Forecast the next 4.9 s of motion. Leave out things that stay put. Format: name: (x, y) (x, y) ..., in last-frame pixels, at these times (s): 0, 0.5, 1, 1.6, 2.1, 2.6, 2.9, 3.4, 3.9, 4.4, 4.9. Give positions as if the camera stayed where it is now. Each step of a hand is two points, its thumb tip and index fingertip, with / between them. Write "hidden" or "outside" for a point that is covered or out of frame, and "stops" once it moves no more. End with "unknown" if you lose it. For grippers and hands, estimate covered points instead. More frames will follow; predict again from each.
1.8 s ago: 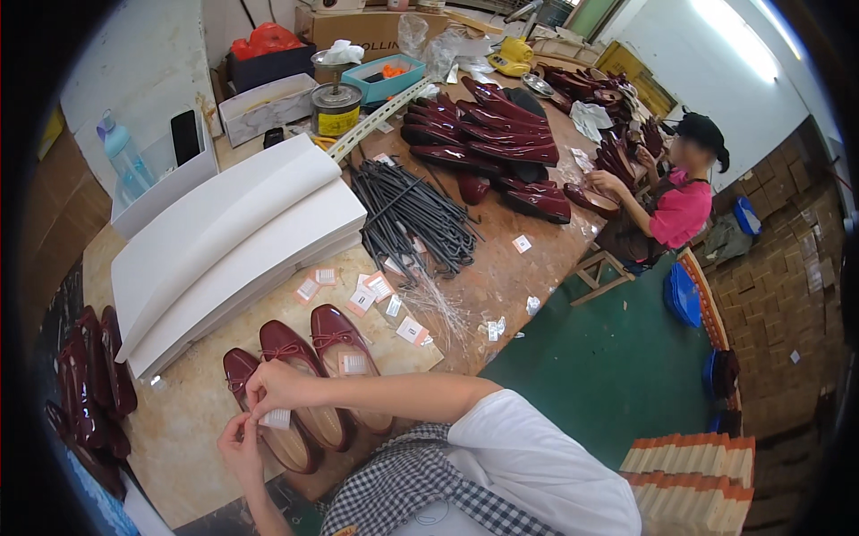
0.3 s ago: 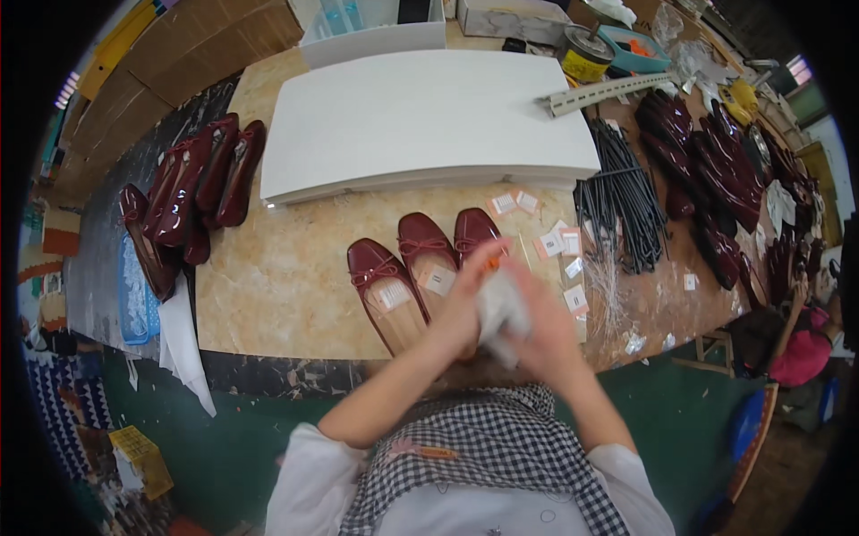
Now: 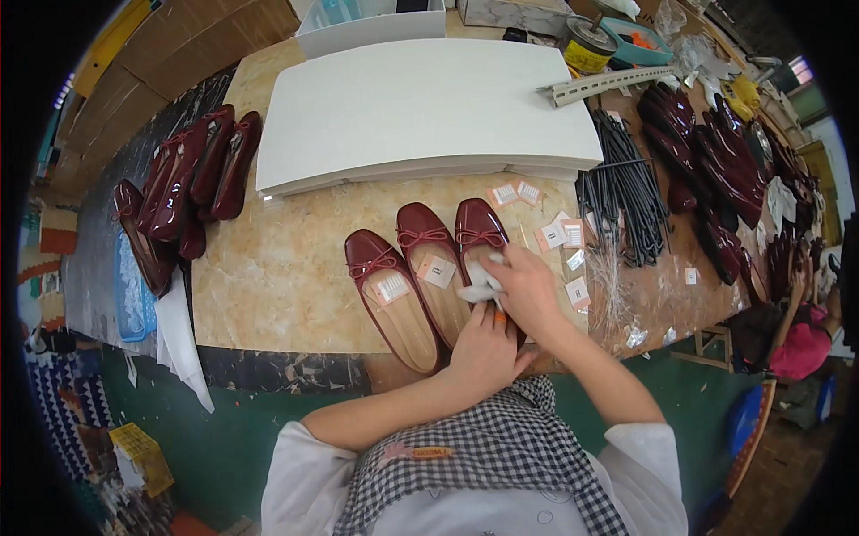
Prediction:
burgundy patent flat shoe: (435, 272) (435, 272) (435, 272) (435, 272) (433, 271) (423, 248) stops
white tissue paper: (483, 279) hidden hidden hidden hidden (488, 235) stops
white tissue paper: hidden hidden (522, 231) (485, 230) (425, 254) (422, 238) stops
white tissue paper: hidden hidden hidden hidden hidden (399, 108) (496, 237) (418, 275) (389, 294) (375, 283) (382, 281)
left hand: (532, 343)/(508, 312) (517, 271)/(494, 252) (539, 318)/(532, 305) (463, 290)/(455, 276) (492, 339)/(464, 316) (421, 100)/(401, 76) (517, 280)/(507, 267) (366, 278)/(377, 244) (368, 277)/(397, 261) (467, 361)/(437, 337) (460, 360)/(429, 330)
right hand: (500, 272)/(490, 258) (498, 246)/(503, 209) (565, 255)/(549, 230) (475, 256)/(473, 228) (432, 252)/(423, 212) (508, 260)/(503, 223) (558, 245)/(528, 227) (442, 283)/(424, 246) (401, 307)/(372, 264) (386, 290)/(378, 276) (391, 286)/(384, 249)

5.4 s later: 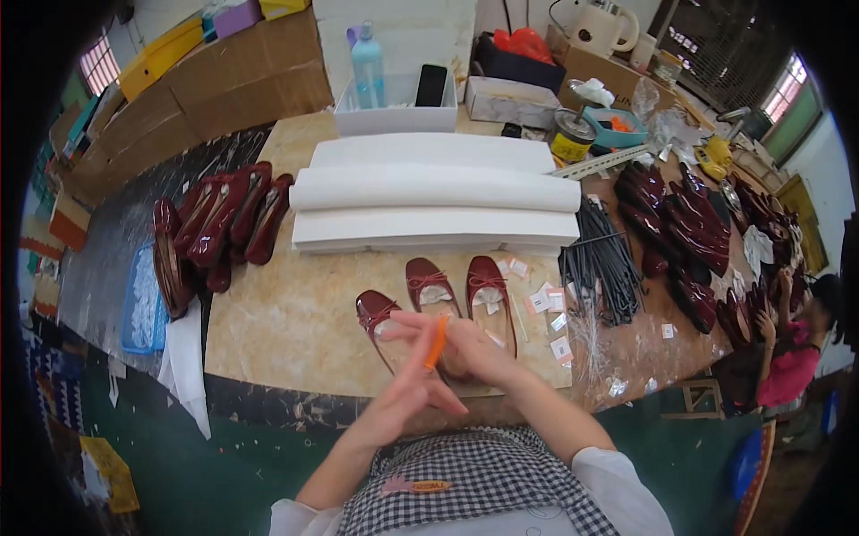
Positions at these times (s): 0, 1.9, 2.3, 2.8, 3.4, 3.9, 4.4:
burgundy patent flat shoe: (385, 331) (395, 349) (413, 334) (419, 295) (395, 303) (316, 333) (316, 333)
white tissue paper: (389, 328) (380, 329) (414, 305) (418, 269) (391, 280) hidden hidden
black plastic shoe stick: hidden hidden hidden (464, 319) (407, 308) (308, 341) (308, 341)
white and orange shoe tag: hidden (407, 365) (411, 358) (423, 321) hidden hidden hidden
left hand: (428, 389)/(423, 321) (386, 371)/(375, 343) (371, 343)/(426, 342) (387, 315)/(408, 296) (383, 349)/(408, 326) (404, 345)/(389, 323) (415, 327)/(446, 325)
right hand: (434, 318)/(400, 317) (766, 253)/(774, 241) (603, 290)/(608, 291) (490, 355)/(486, 329) (431, 333)/(433, 310) (604, 296)/(611, 302) (588, 334)/(586, 321)

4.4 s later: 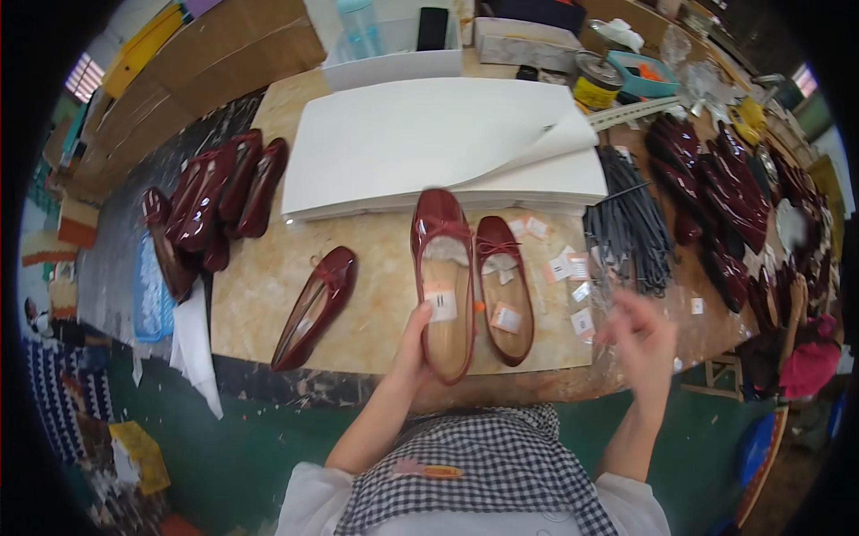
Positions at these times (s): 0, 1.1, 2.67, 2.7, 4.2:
burgundy patent flat shoe: (315, 307) (315, 307) (315, 307) (315, 307) (194, 165)
burgundy patent flat shoe: (444, 284) (418, 297) (360, 303) (360, 303) (236, 164)
burgundy patent flat shoe: (505, 288) (505, 288) (438, 275) (437, 274) (267, 175)
white tissue paper: (501, 265) (501, 265) (432, 245) (433, 239) hidden
white tissue paper: (444, 251) (407, 259) hidden hidden hidden
black plastic shoe stick: (611, 284) (418, 298) (350, 314) (350, 314) hidden
left hand: (418, 298)/(454, 292) (379, 314)/(417, 305) (427, 315)/(443, 283) (428, 316)/(442, 284) (246, 151)/(249, 134)
right hand: (611, 311)/(610, 295) (469, 326)/(461, 301) (467, 306)/(466, 279) (464, 311)/(463, 284) (736, 222)/(745, 207)

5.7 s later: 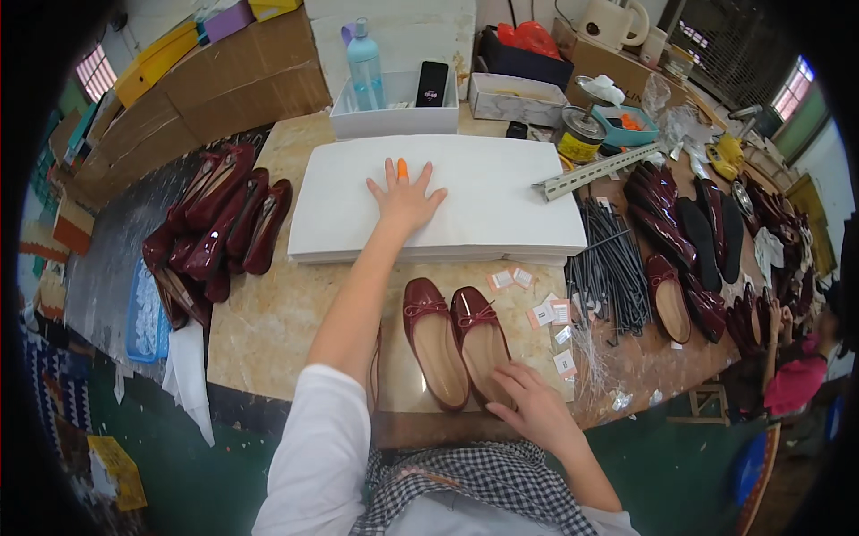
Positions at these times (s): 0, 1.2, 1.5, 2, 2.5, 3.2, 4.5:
burgundy patent flat shoe: (435, 343) (435, 343) (435, 343) (435, 343) (435, 343) (432, 332) (471, 311)
burgundy patent flat shoe: (485, 348) (479, 335) (485, 341) (516, 325) stops
white tissue paper: (436, 192) (468, 329) (475, 323) (516, 306) stops
white tissue paper: hidden hidden hidden (445, 233) (436, 365) (432, 324) (469, 304)
left hand: (442, 195)/(429, 160) (513, 421)/(495, 420) (513, 422)/(494, 416) (478, 281)/(480, 264) (447, 343)/(436, 306) (478, 402)/(462, 405) (485, 373)/(483, 363)
right hand: (497, 402)/(501, 377) (482, 343)/(475, 319) (482, 322)/(485, 291) (541, 340)/(545, 309) (445, 377)/(444, 321) (433, 317)/(436, 282) (494, 360)/(480, 340)

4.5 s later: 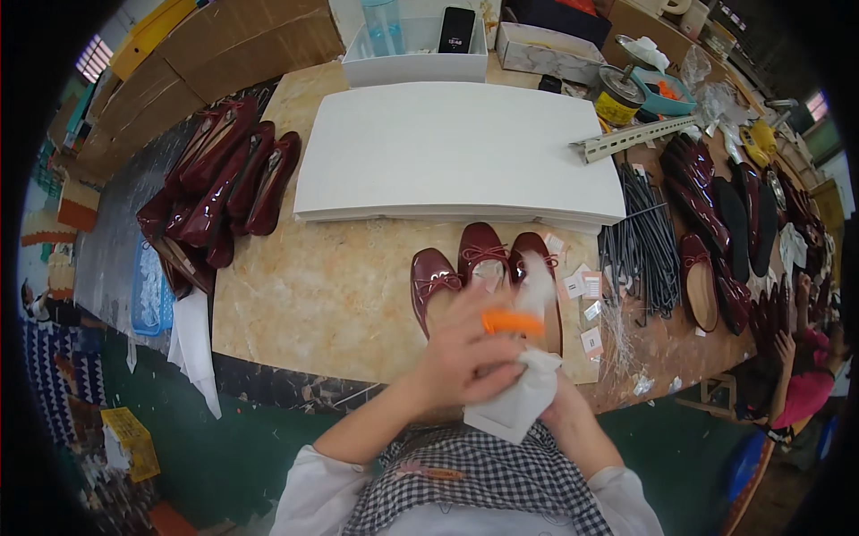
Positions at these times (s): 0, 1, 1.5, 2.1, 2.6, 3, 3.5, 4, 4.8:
burgundy patent flat shoe: (436, 295) (443, 319) (445, 316) (434, 274) (425, 288) (349, 303) stops
burgundy patent flat shoe: (485, 271) (485, 271) (485, 271) (485, 271) (485, 271) (485, 271) (452, 273) (462, 293) (409, 293)
burgundy patent flat shoe: (537, 284) (537, 284) (537, 284) (537, 284) (537, 284) (537, 284) (537, 284) (537, 284) (509, 315)
white tissue paper: (539, 275) (539, 275) (539, 275) (539, 275) (539, 275) (539, 275) (539, 275) (539, 275) (514, 286)
white tissue paper: (487, 273) (487, 273) (487, 273) (487, 273) (487, 273) (487, 273) (453, 252) (461, 266) hidden
white tissue paper: (521, 375) (430, 297) (436, 294) (434, 243) (426, 253) hidden hidden hidden hidden
black plastic shoe stick: hidden hidden hidden (466, 292) (435, 286) (339, 313) stops
black plastic shoe stick: hidden hidden hidden hidden hidden hidden (545, 283) (487, 281) (398, 306)
left hand: (506, 356)/(504, 345) (491, 390)/(478, 384) (416, 338)/(404, 304) (421, 300)/(425, 276) (399, 317)/(426, 302) (446, 317)/(426, 278) (441, 304)/(443, 281) (445, 330)/(446, 289) (493, 331)/(488, 307)
right hand: (515, 338)/(500, 312) (439, 293)/(443, 256) (630, 267)/(641, 263) (492, 349)/(489, 317) (452, 334)/(457, 301) (642, 283)/(650, 286) (561, 323)/(561, 300) (497, 316)/(497, 295) (647, 295)/(651, 296)

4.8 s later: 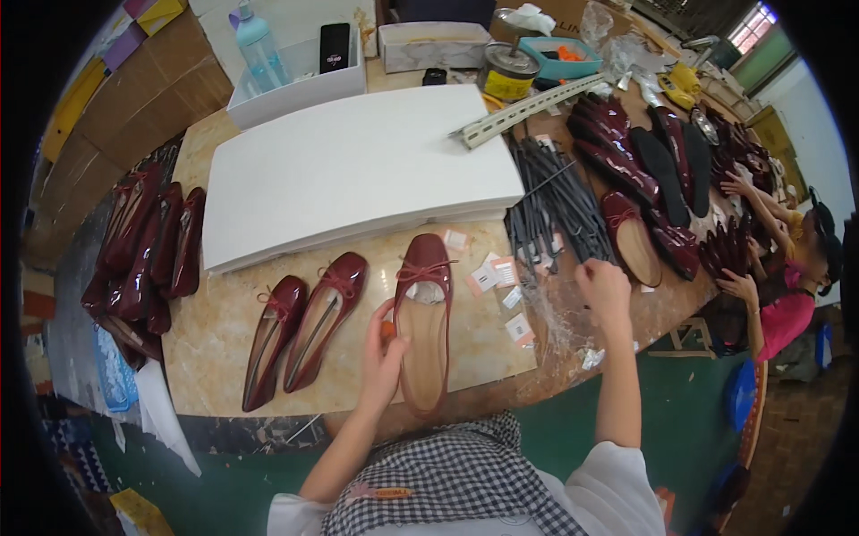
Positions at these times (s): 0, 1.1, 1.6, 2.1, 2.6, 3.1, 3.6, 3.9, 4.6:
burgundy patent flat shoe: (274, 342) (274, 342) (187, 288) hidden hidden hidden hidden hidden hidden
burgundy patent flat shoe: (325, 320) (325, 320) (215, 284) hidden hidden hidden hidden hidden hidden
burgundy patent flat shoe: (423, 322) (386, 346) (222, 338) hidden hidden hidden hidden hidden hidden
burgundy patent flat shoe: hidden hidden hidden hidden hidden (419, 269) (311, 344) stops
burgundy patent flat shoe: hidden hidden hidden hidden hidden (467, 251) (355, 325) stops
burgundy patent flat shoe: hidden hidden hidden hidden hidden (511, 235) (456, 271) (412, 325) (402, 292)
white tissue paper: (424, 291) (399, 311) hidden hidden hidden hidden hidden hidden hidden
white tissue paper: hidden hidden hidden hidden hidden hidden hidden (342, 168) (420, 367)
black plastic shoe stick: (580, 241) (409, 359) hidden hidden hidden hidden hidden hidden hidden
left hand: (415, 340)/(409, 316) (396, 365)/(378, 335) (205, 335)/(200, 314) unknown
right hand: (577, 267)/(583, 267) (437, 352)/(424, 326) (477, 317)/(469, 300) (540, 328)/(536, 309) (660, 231)/(677, 201) (482, 332)/(503, 288) (441, 335)/(452, 321) (445, 367)/(440, 328) (444, 362)/(445, 299)

